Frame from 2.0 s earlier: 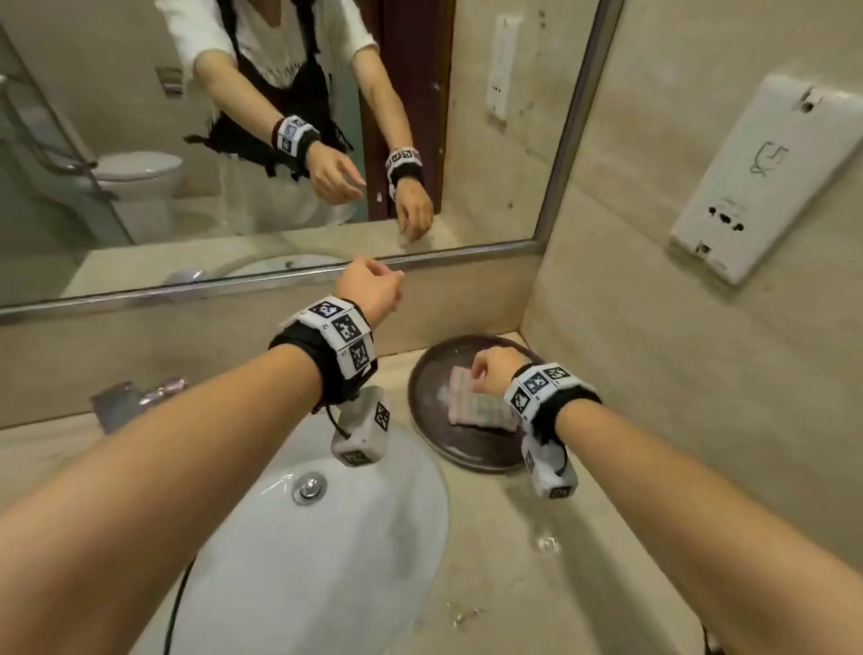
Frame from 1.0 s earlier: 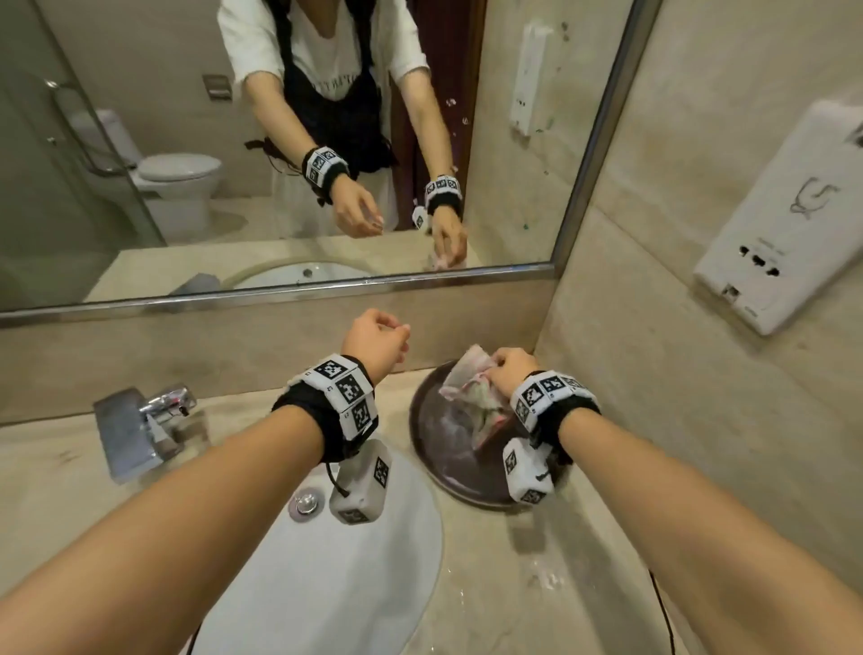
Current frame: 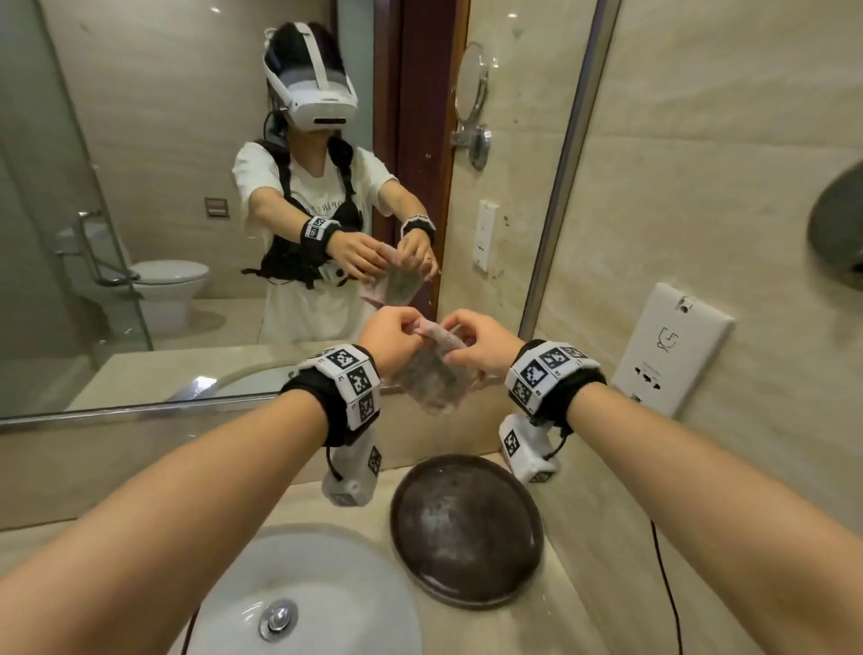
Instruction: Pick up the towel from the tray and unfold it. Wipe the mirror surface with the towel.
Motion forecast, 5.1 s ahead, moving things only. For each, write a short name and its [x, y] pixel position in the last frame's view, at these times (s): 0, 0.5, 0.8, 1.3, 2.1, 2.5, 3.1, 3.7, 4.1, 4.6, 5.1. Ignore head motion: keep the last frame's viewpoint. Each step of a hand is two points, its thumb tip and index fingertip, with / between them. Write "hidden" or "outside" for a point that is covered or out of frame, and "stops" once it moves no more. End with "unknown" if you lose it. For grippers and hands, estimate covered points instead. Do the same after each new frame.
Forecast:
pink and grey towel: [437, 367] [448, 317] [498, 215] outside outside outside [547, 14] outside [552, 60] [453, 94] [472, 71]
left hand: [424, 333]/[427, 340] [429, 264]/[415, 256] [403, 200]/[390, 193] [375, 96]/[369, 90] [346, 65]/[344, 61] [331, 70]/[323, 65] [360, 62]/[352, 47] [385, 62]/[382, 38] [387, 86]/[374, 27] [394, 119]/[400, 63] [461, 128]/[450, 112]
right hand: [442, 355]/[438, 335] [450, 284]/[443, 295] [525, 165]/[516, 199] outside outside outside [478, 27]/outside [447, 58]/outside [502, 62]/[542, 23] [454, 156]/[417, 112] [454, 142]/[470, 47]

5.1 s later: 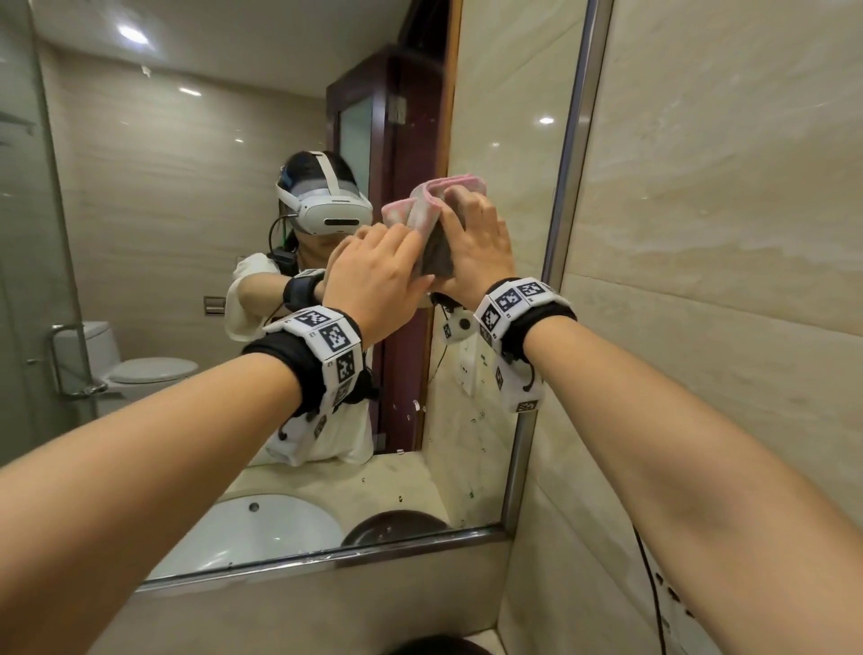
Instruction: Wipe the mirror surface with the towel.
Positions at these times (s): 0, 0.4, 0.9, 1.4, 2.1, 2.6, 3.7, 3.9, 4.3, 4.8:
pink and grey towel: [434, 220] [440, 232] [472, 254] [482, 370] [391, 271] [401, 226] [418, 469] [439, 419] [477, 424] [469, 437]
left hand: [424, 276]/[413, 258] [400, 269]/[397, 242] [425, 297]/[458, 243] [405, 339]/[414, 320] [337, 295]/[330, 268] [293, 298]/[286, 271] [350, 450]/[352, 422] [354, 445]/[357, 418] [372, 465]/[372, 438] [367, 471]/[373, 446]
right hand: [421, 283]/[434, 195] [439, 266]/[449, 205] [466, 288]/[492, 230] [490, 396]/[500, 357] [380, 315]/[384, 247] [386, 269]/[407, 198] [403, 498]/[426, 453] [414, 431]/[462, 398] [466, 437]/[483, 414] [440, 443]/[486, 416]

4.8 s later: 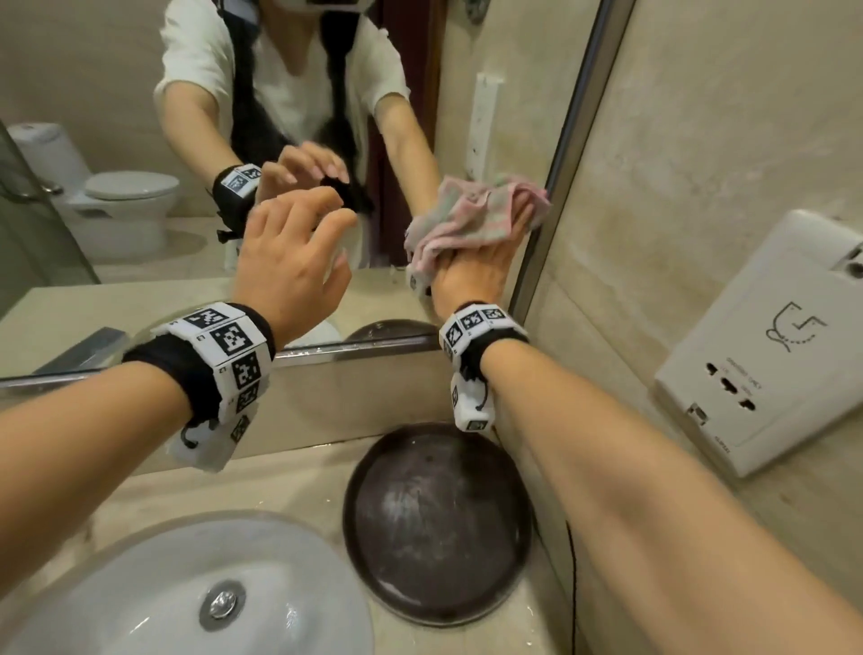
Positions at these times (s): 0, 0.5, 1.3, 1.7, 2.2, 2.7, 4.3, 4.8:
pink and grey towel: [475, 221] [505, 53] [396, 294] [331, 241] [284, 309] [484, 307] outside outside
left hand: [339, 250]/[344, 217] [330, 147]/[329, 107] [273, 322]/[265, 292] [205, 308]/[193, 275] [191, 332]/[177, 303] [335, 327]/[327, 298] outside [141, 24]/outside
right hand: [437, 228]/[499, 195] [463, 59]/[526, 26] [364, 316]/[416, 277] [297, 283]/[340, 214] [304, 340]/[272, 305] [459, 326]/[503, 292] outside outside

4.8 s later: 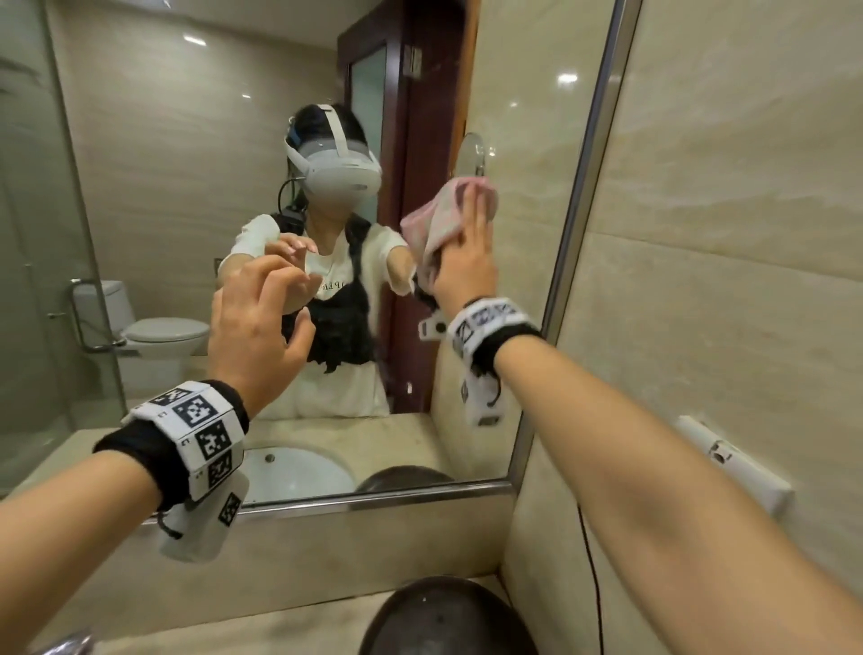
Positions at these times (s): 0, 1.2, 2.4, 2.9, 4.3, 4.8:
pink and grey towel: [445, 220] [452, 214] [495, 360] [470, 448] [90, 464] outside
left hand: [307, 313]/[300, 280] [316, 326]/[311, 291] [358, 399]/[356, 372] [329, 467]/[324, 440] outside outside
right hand: [428, 254]/[456, 200] [431, 238]/[469, 177] [466, 371]/[502, 341] [437, 461]/[477, 433] [56, 531]/[52, 452] outside

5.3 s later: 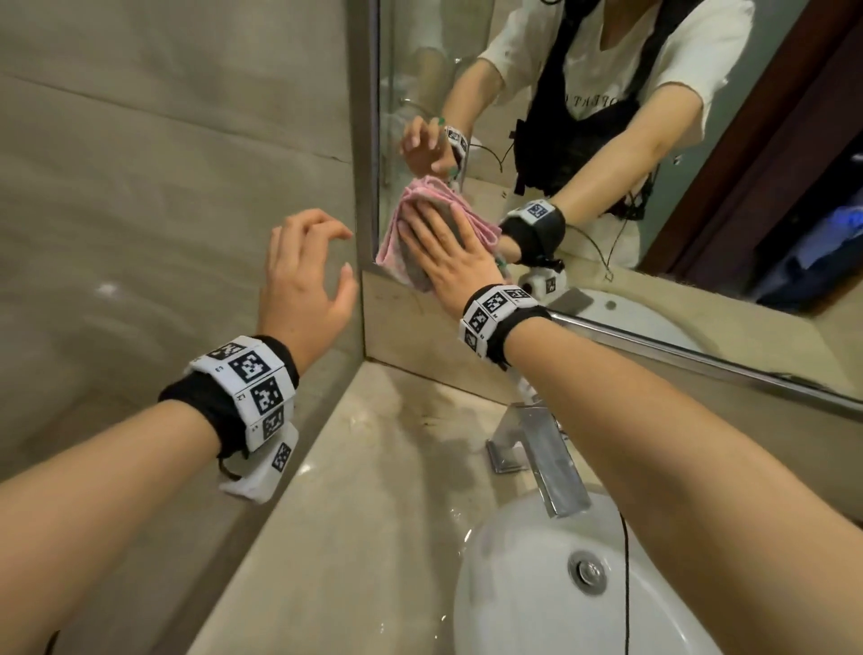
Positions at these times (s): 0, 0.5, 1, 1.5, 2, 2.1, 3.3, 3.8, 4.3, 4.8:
pink and grey towel: [431, 230] [425, 215] [426, 159] [457, 144] [507, 79] [506, 80] [484, 68] outside outside outside
left hand: [343, 266]/[341, 237] [362, 253]/[360, 220] [368, 235]/[365, 200] [435, 201]/[422, 155] [467, 168]/[448, 101] [483, 171]/[450, 106] [488, 99]/[439, 24] outside outside outside
right hand: [439, 269]/[415, 228] [421, 255]/[395, 201] [418, 205]/[400, 145] [475, 174]/[471, 89] [516, 69]/outside [513, 72]/outside [522, 105]/[540, 12] outside outside outside

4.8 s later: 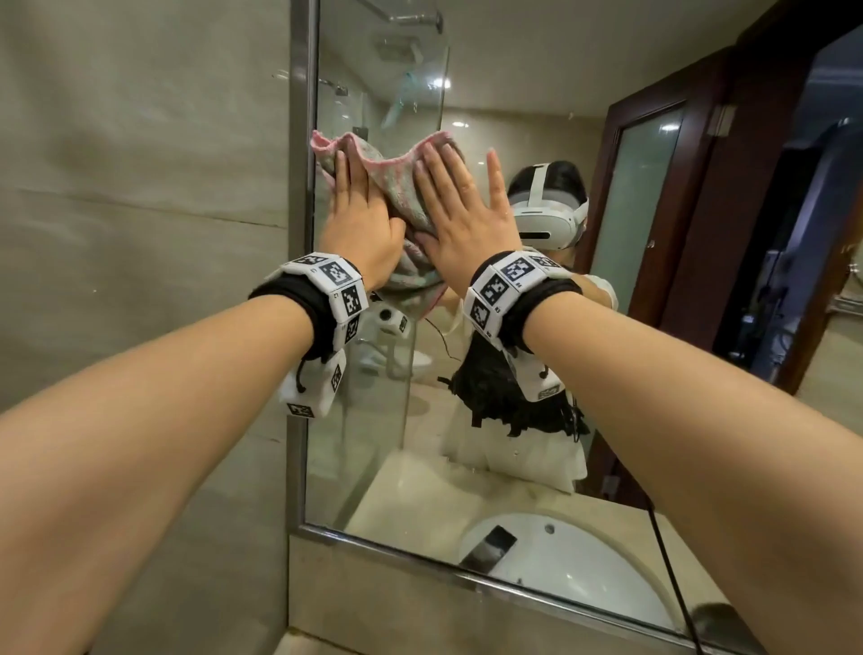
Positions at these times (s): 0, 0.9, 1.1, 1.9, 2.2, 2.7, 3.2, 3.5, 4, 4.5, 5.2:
pink and grey towel: [398, 205] [408, 216] [412, 211] [417, 212] [418, 205] [417, 206] [417, 198] [417, 156] [446, 142] [503, 150] [417, 141]
left hand: [394, 215]/[367, 151] [380, 238]/[357, 179] [381, 236]/[359, 174] [380, 219]/[373, 167] [388, 223]/[378, 156] [388, 222]/[379, 165] [397, 208]/[374, 138] [398, 147]/[372, 80] [418, 147]/[421, 80] [477, 142]/[472, 73] [388, 135]/[356, 74]
right hand: [411, 225]/[419, 157] [426, 221]/[459, 151] [434, 208]/[465, 140] [459, 197]/[465, 136] [439, 202]/[467, 128] [430, 216]/[463, 131] [433, 204]/[463, 119] [435, 162]/[465, 76] [463, 132]/[502, 50] [530, 153]/[582, 73] [438, 136]/[473, 54]

